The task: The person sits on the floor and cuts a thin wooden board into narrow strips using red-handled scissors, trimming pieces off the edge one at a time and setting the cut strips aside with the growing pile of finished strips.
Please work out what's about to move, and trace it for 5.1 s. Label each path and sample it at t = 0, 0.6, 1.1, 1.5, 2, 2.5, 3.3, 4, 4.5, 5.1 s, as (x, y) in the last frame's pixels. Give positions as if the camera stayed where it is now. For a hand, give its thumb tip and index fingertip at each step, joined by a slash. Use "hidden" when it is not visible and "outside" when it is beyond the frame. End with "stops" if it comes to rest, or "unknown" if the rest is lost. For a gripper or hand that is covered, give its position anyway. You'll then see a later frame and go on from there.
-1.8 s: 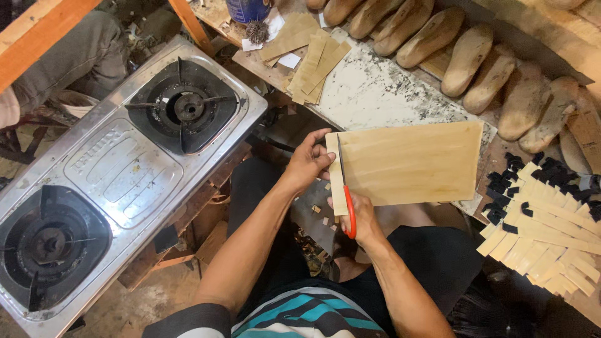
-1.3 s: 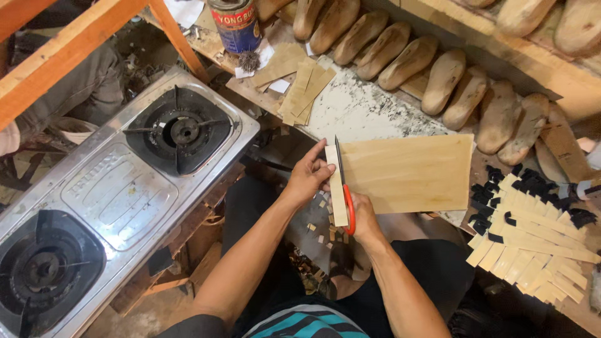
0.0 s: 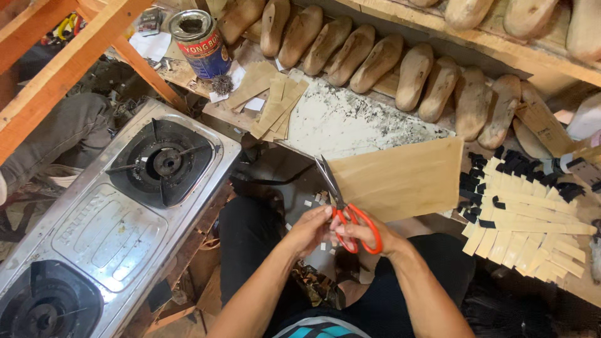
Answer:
red-handled scissors: (344, 210) (346, 268) (344, 253) (340, 253) (340, 255) (340, 256) (338, 251) (340, 251) (340, 259) (339, 239)
thin tan board: (396, 180) (374, 168) (372, 171) (370, 174) (371, 176) (372, 178) (374, 185) (375, 187) (369, 184) (382, 200)
left hand: (328, 208)/(340, 211) (314, 196)/(317, 187) (319, 212)/(312, 189) (318, 217)/(310, 193) (319, 220)/(310, 196) (320, 223)/(312, 199) (321, 218)/(313, 193) (319, 213)/(315, 194) (313, 200)/(311, 186) (321, 216)/(318, 197)
right hand: (341, 228)/(337, 228) (343, 289)/(342, 289) (335, 269)/(338, 275) (331, 268)/(335, 274) (331, 270)/(335, 275) (331, 271)/(338, 276) (328, 264)/(331, 268) (330, 266)/(338, 274) (335, 276)/(336, 282) (329, 257)/(330, 263)

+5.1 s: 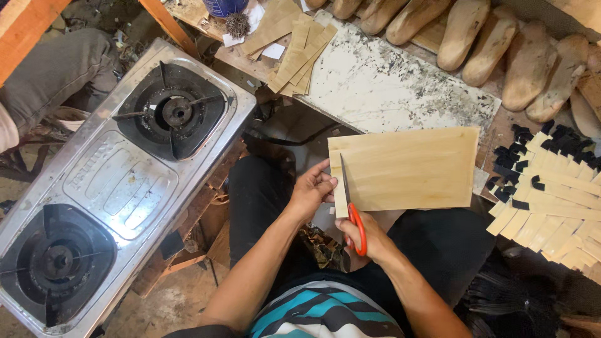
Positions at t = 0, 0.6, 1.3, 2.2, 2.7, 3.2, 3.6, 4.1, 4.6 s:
red-handled scissors: (351, 207) (350, 208) (346, 189) (353, 160) (373, 166) (376, 234) (370, 250) (355, 223) (353, 225)
thin tan board: (404, 170) (402, 170) (393, 148) (411, 145) (411, 145) (411, 145) (411, 146) (403, 151) (402, 153)
narrow tan strip: (338, 178) (338, 182) (331, 164) (343, 155) (308, 66) (303, 61) stops
left hand: (335, 182)/(333, 162) (331, 165)/(323, 137) (318, 144)/(316, 122) (335, 135)/(332, 111) (302, 41)/(302, 32) (323, 146)/(325, 137) (350, 187)/(348, 163) (338, 190)/(333, 166) (338, 194)/(335, 171)
right hand: (339, 223)/(340, 228) (338, 222)/(334, 216) (331, 203)/(341, 212) (347, 169)/(344, 177) (359, 181)/(361, 186) (363, 247)/(365, 250) (361, 266)/(360, 270) (344, 237)/(348, 241) (343, 240)/(347, 239)

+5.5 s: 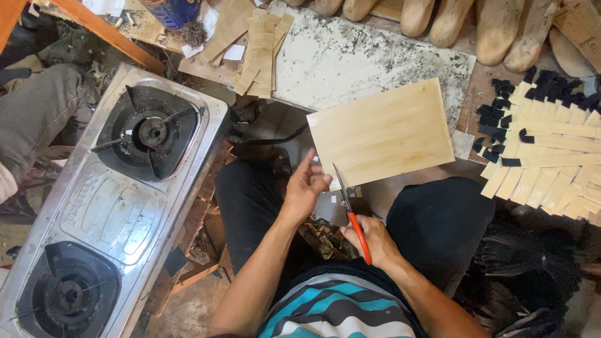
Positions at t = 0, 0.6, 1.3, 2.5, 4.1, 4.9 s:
red-handled scissors: (351, 214) (348, 207) (350, 206) (349, 184) (376, 231) (366, 235)
thin tan board: (381, 133) (385, 143) (384, 141) (391, 149) (392, 116) (392, 116)
narrow tan strip: hidden hidden (330, 164) (333, 165) hidden (252, 57)
left hand: (328, 178)/(313, 151) (329, 180)/(322, 153) (327, 159)/(324, 143) (330, 167)/(317, 136) (263, 11)/outside unknown
right hand: (342, 228)/(350, 234) (337, 219)/(343, 225) (342, 220)/(350, 227) (336, 200)/(340, 200) (366, 244)/(371, 244) (361, 244)/(370, 241)

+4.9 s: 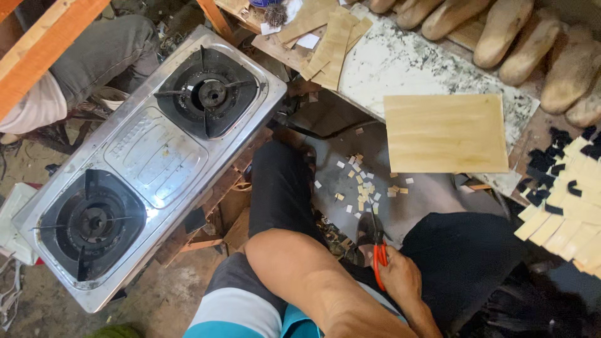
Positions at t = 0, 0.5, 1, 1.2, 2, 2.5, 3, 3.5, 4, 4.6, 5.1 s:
red-handled scissors: (377, 247) (365, 252) (366, 255) (371, 251) (364, 263) (375, 275) (374, 273) (373, 272) (372, 274) (373, 273) (373, 265)
thin tan board: (446, 133) (446, 133) (435, 128) (422, 137) (424, 192) (441, 212) (448, 212) (447, 212) (446, 212) (442, 210) (443, 221)
right hand: (371, 255)/(379, 254) (364, 256)/(373, 257) (356, 263)/(367, 267) (357, 260)/(366, 263) (350, 275)/(356, 269) (361, 286)/(363, 288) (360, 284)/(361, 284) (360, 283)/(361, 283) (359, 283)/(362, 290) (359, 281)/(362, 287) (359, 276)/(363, 281)

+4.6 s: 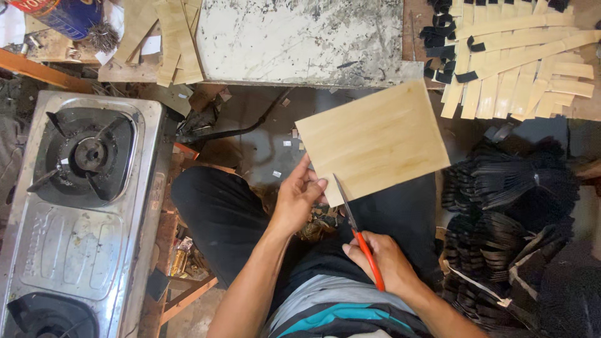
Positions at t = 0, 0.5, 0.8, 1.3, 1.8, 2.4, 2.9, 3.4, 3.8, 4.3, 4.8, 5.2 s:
red-handled scissors: (356, 233) (352, 226) (357, 227) (355, 223) (356, 225) (354, 224) (344, 220) (354, 222) (356, 214) (406, 194) (399, 199) (387, 202)
thin tan board: (374, 141) (381, 150) (380, 154) (384, 156) (382, 164) (383, 172) (389, 183) (405, 186) (405, 184) (395, 185) stops
narrow tan strip: hidden hidden hidden (327, 187) (329, 189) (326, 194) (322, 206) (339, 213) (339, 208) (231, 104) (193, 43) (193, 43)
left hand: (325, 182)/(316, 150) (326, 192)/(318, 159) (328, 192)/(322, 160) (323, 177)/(319, 148) (327, 183)/(318, 151) (317, 173)/(308, 140) (315, 185)/(309, 153) (331, 189)/(324, 156) (330, 187)/(322, 153) (219, 85)/(215, 74) (181, 32)/(170, 21) (340, 203)/(321, 171)
right hand: (346, 248)/(354, 251) (343, 244)/(351, 246) (346, 244)/(357, 250) (343, 240)/(350, 245) (343, 241)/(354, 246) (352, 245)/(358, 254) (338, 239)/(337, 240) (341, 240)/(336, 224) (354, 228)/(348, 230) (388, 205)/(388, 210) (380, 213)/(377, 215) (371, 218)/(369, 220)

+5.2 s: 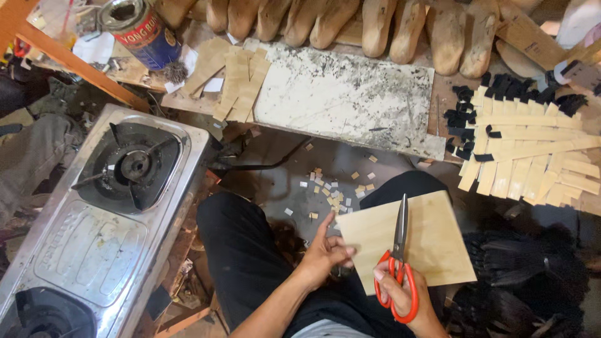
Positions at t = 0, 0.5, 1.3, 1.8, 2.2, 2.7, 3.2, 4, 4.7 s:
red-handled scissors: (397, 258) (387, 290) (360, 285) (361, 286) (362, 290) (360, 280) (362, 283) (358, 274) (364, 274)
thin tan board: (407, 243) (377, 184) (378, 184) (380, 187) (383, 189) (393, 204) (387, 214) (397, 227) (397, 229)
left hand: (350, 251)/(335, 216) (327, 221)/(324, 196) (328, 224)/(322, 196) (330, 229)/(325, 200) (331, 229)/(326, 201) (338, 239)/(335, 210) (341, 240)/(334, 204) (338, 236)/(336, 204) (345, 227)/(334, 189)
right hand: (380, 272)/(377, 274) (378, 311)/(372, 305) (348, 303)/(354, 295) (350, 305)/(356, 301) (351, 307)/(360, 312) (346, 296)/(353, 295) (350, 298)/(360, 305) (347, 290)/(349, 286) (347, 288)/(357, 295)

